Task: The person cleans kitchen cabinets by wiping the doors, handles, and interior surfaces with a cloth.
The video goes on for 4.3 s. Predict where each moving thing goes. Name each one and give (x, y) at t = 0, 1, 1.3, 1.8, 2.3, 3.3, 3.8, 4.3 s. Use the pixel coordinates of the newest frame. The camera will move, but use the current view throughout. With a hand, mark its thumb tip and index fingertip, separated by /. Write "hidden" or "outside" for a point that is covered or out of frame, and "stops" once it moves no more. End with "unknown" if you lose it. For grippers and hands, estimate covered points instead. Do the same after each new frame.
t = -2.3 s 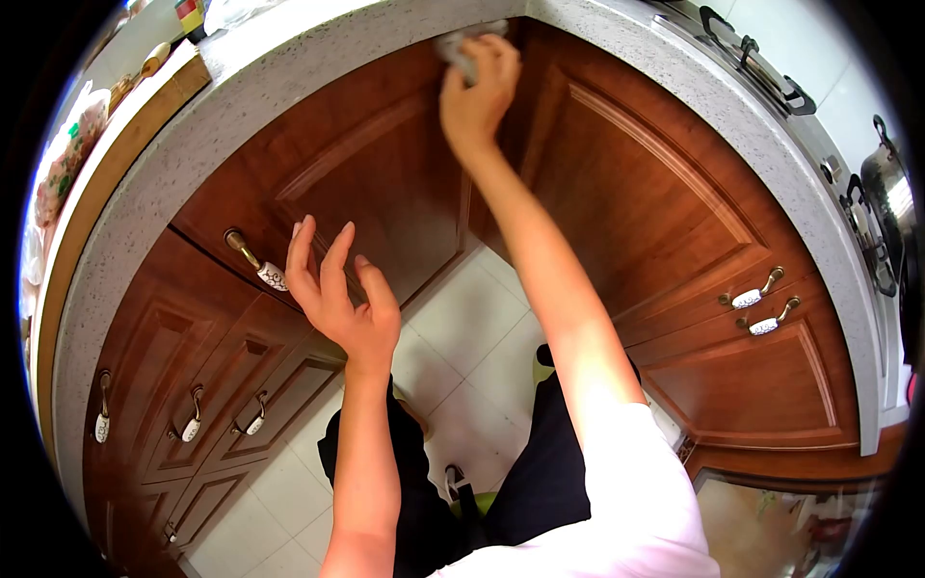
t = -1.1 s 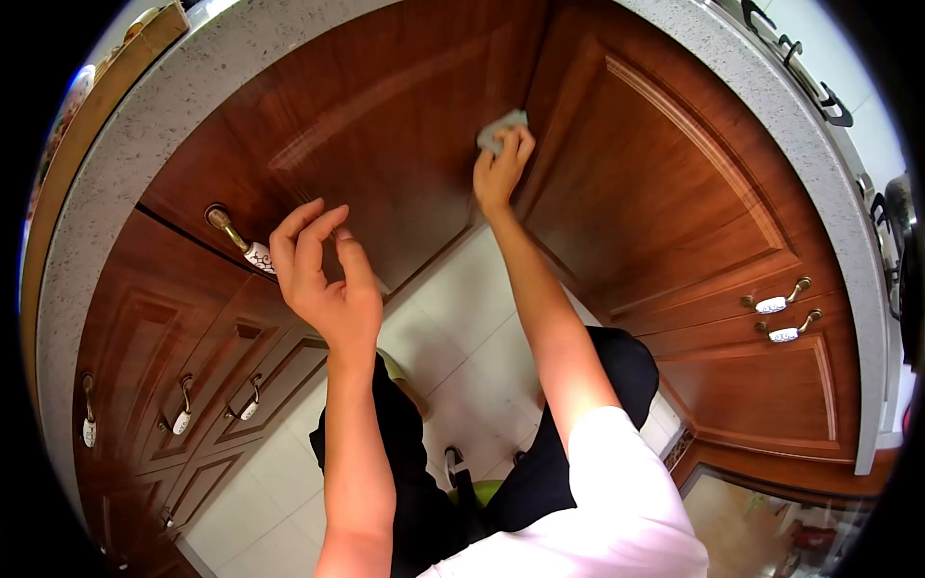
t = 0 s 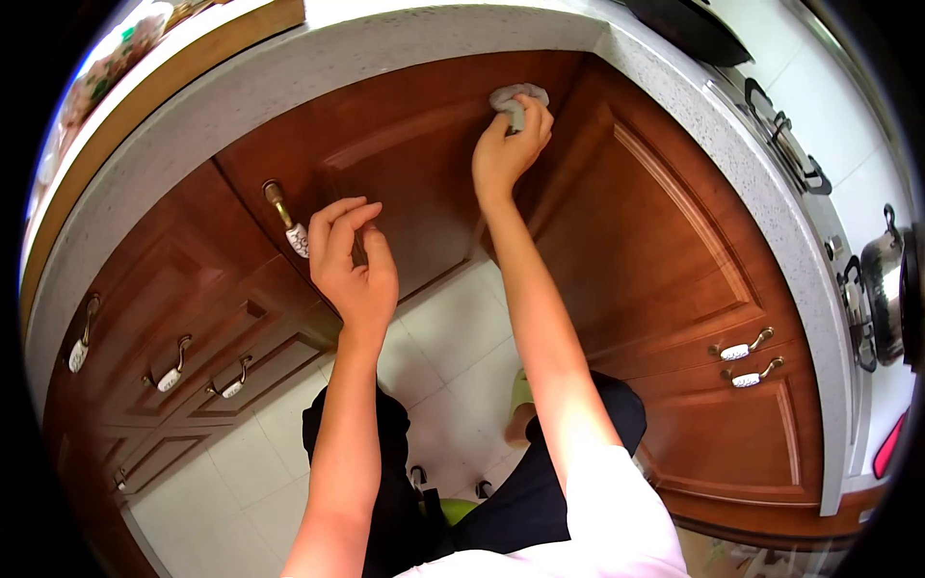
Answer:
gray cleaning cloth: (516, 101) (326, 248) (239, 209) (293, 269) (317, 275) (372, 282) (348, 164) (407, 259)
left hand: (366, 228)/(377, 208) (230, 268)/(231, 255) (214, 282)/(212, 267) (210, 286)/(213, 277) (237, 277)/(247, 269) (289, 259)/(302, 252) (312, 258)/(328, 254) (314, 256)/(326, 251)
right hand: (499, 120)/(510, 95) (334, 264)/(322, 239) (255, 251)/(238, 201) (303, 297)/(293, 265) (321, 295)/(312, 278) (378, 298)/(364, 282) (363, 182)/(348, 166) (410, 274)/(402, 262)

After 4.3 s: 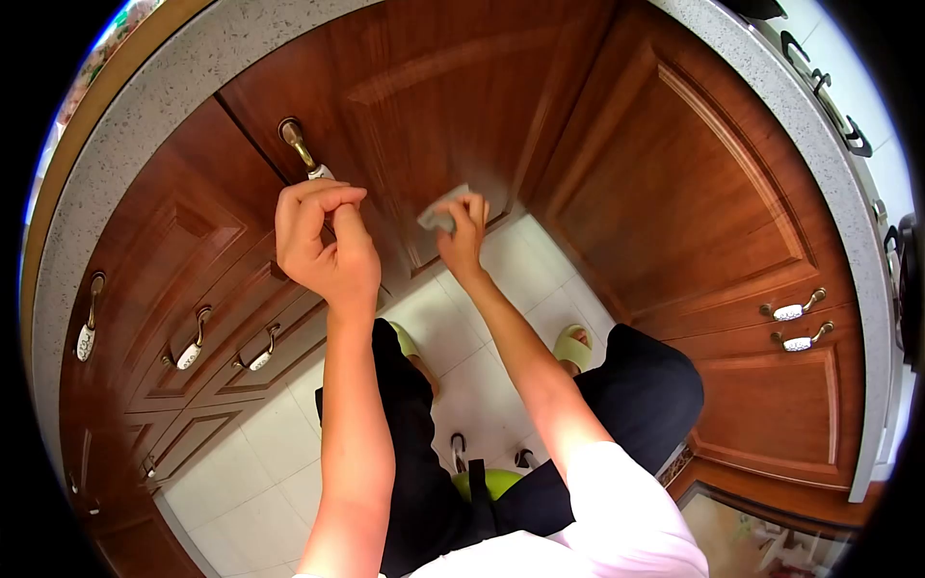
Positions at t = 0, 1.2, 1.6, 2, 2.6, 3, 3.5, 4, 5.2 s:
gray cleaning cloth: (444, 210) (477, 143) (501, 80) (481, 179) (525, 93) (530, 124) (553, 111) (603, 68) (531, 196)
left hand: (342, 199)/(355, 191) (402, 193)/(421, 190) (414, 187)/(433, 184) (417, 182)/(435, 178) (431, 172)/(449, 166) (436, 160)/(456, 156) (449, 151)/(467, 150) (481, 159)/(499, 158) (490, 192)/(507, 193)
right hand: (448, 226)/(438, 212) (474, 162)/(475, 144) (491, 100)/(498, 84) (473, 193)/(478, 179) (517, 107)/(523, 92) (519, 133)/(534, 120) (542, 120)/(547, 108) (598, 62)/(607, 46) (527, 203)/(534, 192)

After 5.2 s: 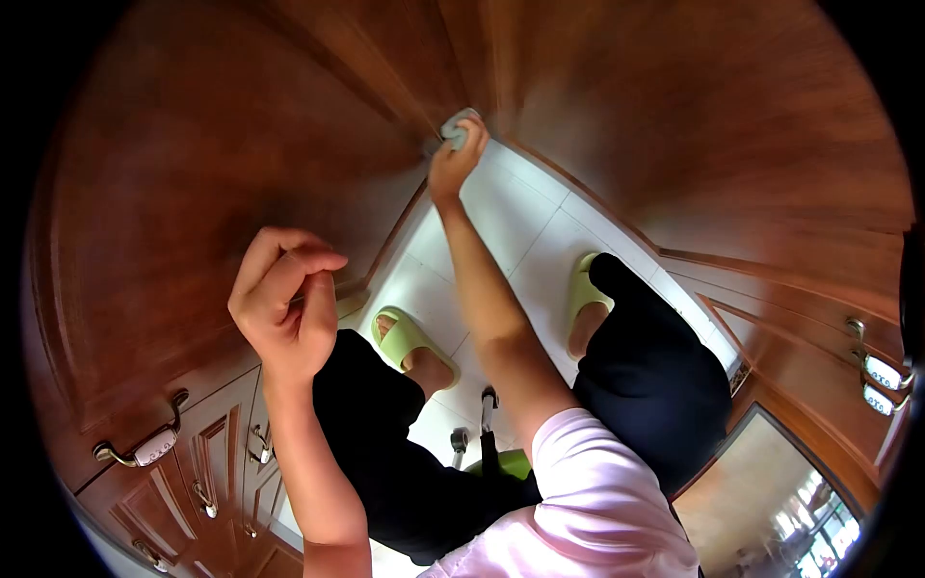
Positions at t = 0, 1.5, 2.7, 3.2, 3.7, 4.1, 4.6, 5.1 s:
gray cleaning cloth: (458, 129) (396, 130) (408, 156) (346, 164) (370, 179) (386, 182) (325, 216) (261, 267)
left hand: (309, 272)/(333, 262) (267, 289)/(284, 277) (244, 306)/(256, 298) (235, 331)/(246, 324) (240, 362)/(251, 352) (234, 368)/(245, 362) (208, 388)/(215, 377) (201, 434)/(205, 426)
right hand: (457, 139)/(459, 122) (373, 149)/(397, 111) (384, 165)/(417, 133) (302, 196)/(351, 138) (357, 206)/(370, 166) (365, 200)/(393, 166) (315, 243)/(316, 224) (255, 303)/(249, 273)

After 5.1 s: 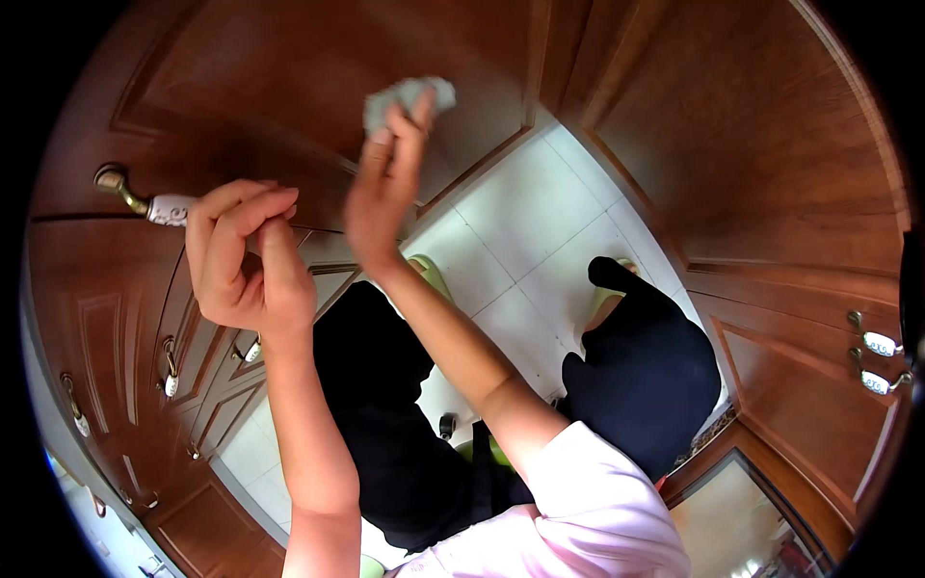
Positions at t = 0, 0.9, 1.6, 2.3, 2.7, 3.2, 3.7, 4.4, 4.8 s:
gray cleaning cloth: (405, 104) (394, 159) (420, 204) (228, 164) (382, 213) (428, 208) (404, 236) (522, 136) (467, 178)
left hand: (262, 209)/(284, 191) (229, 264)/(203, 214) (230, 253)/(201, 208) (204, 280)/(188, 245) (224, 253)/(220, 219) (262, 248)/(277, 227) (278, 242)/(296, 222) (380, 162)/(407, 150) (464, 123)/(490, 116)
right hand: (379, 132)/(387, 106) (368, 176)/(388, 150) (407, 216)/(411, 205) (225, 220)/(216, 196) (370, 233)/(373, 220) (428, 212)/(436, 199) (404, 233)/(419, 224) (516, 136)/(527, 132) (467, 178)/(481, 172)

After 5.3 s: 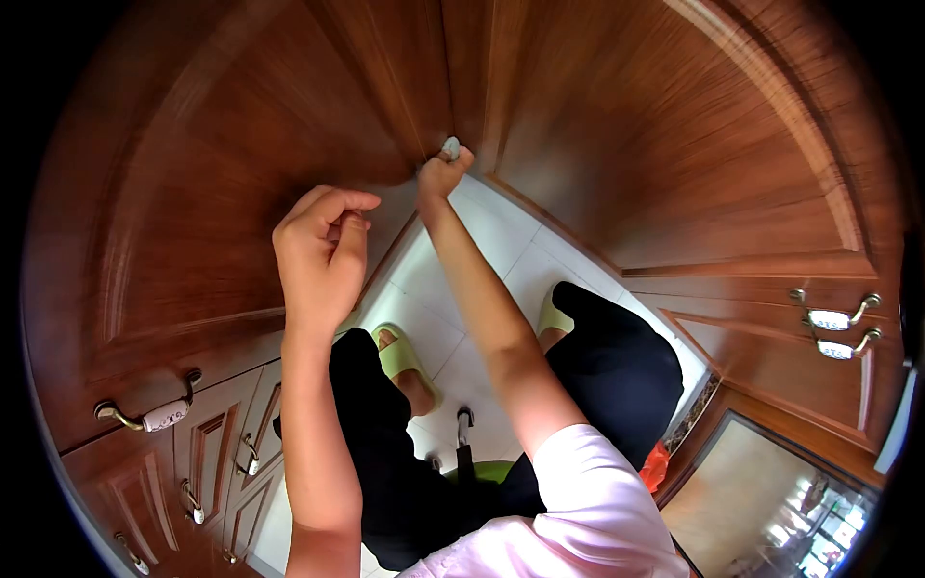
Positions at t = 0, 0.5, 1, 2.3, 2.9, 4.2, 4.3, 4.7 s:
gray cleaning cloth: (451, 149) outside outside (888, 297) (578, 276) hidden hidden hidden
left hand: (351, 215)/(372, 202) (307, 228)/(325, 214) (300, 249)/(316, 239) (461, 313)/(480, 306) (545, 261)/(543, 226) unknown
right hand: (447, 151)/(456, 144) outside outside (862, 313)/(877, 298) (619, 271)/(587, 238) unknown

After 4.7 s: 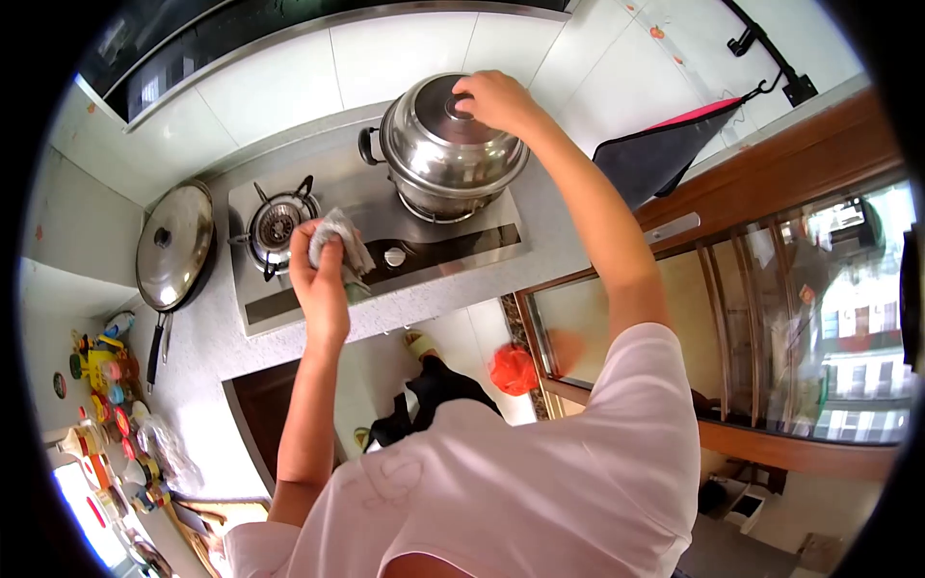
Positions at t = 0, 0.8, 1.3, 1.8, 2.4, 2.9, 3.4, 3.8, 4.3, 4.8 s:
gray cleaning cloth: (340, 246) (274, 276) (238, 302) (242, 304) (262, 309) (170, 388) (125, 437) (125, 430) (141, 446) (234, 455)
domed steel pot lid: (455, 124) (463, 90) (451, 126) stops
left hand: (333, 234)/(335, 226) (259, 265)/(258, 259) (223, 290)/(222, 283) (227, 297)/(227, 287) (249, 303)/(249, 296) (161, 388)/(158, 383) (121, 439)/(119, 437) (122, 430)/(121, 428) (136, 445)/(135, 443) (227, 459)/(222, 453)
right hand: (459, 109)/(458, 94) (493, 54)/(495, 49) (454, 97)/(463, 92) (385, 189)/(381, 172) (385, 245)/(404, 254) (178, 345)/(179, 337) (86, 348)/(80, 352) (90, 347)/(89, 344) (88, 360)/(78, 347) (223, 426)/(217, 421)

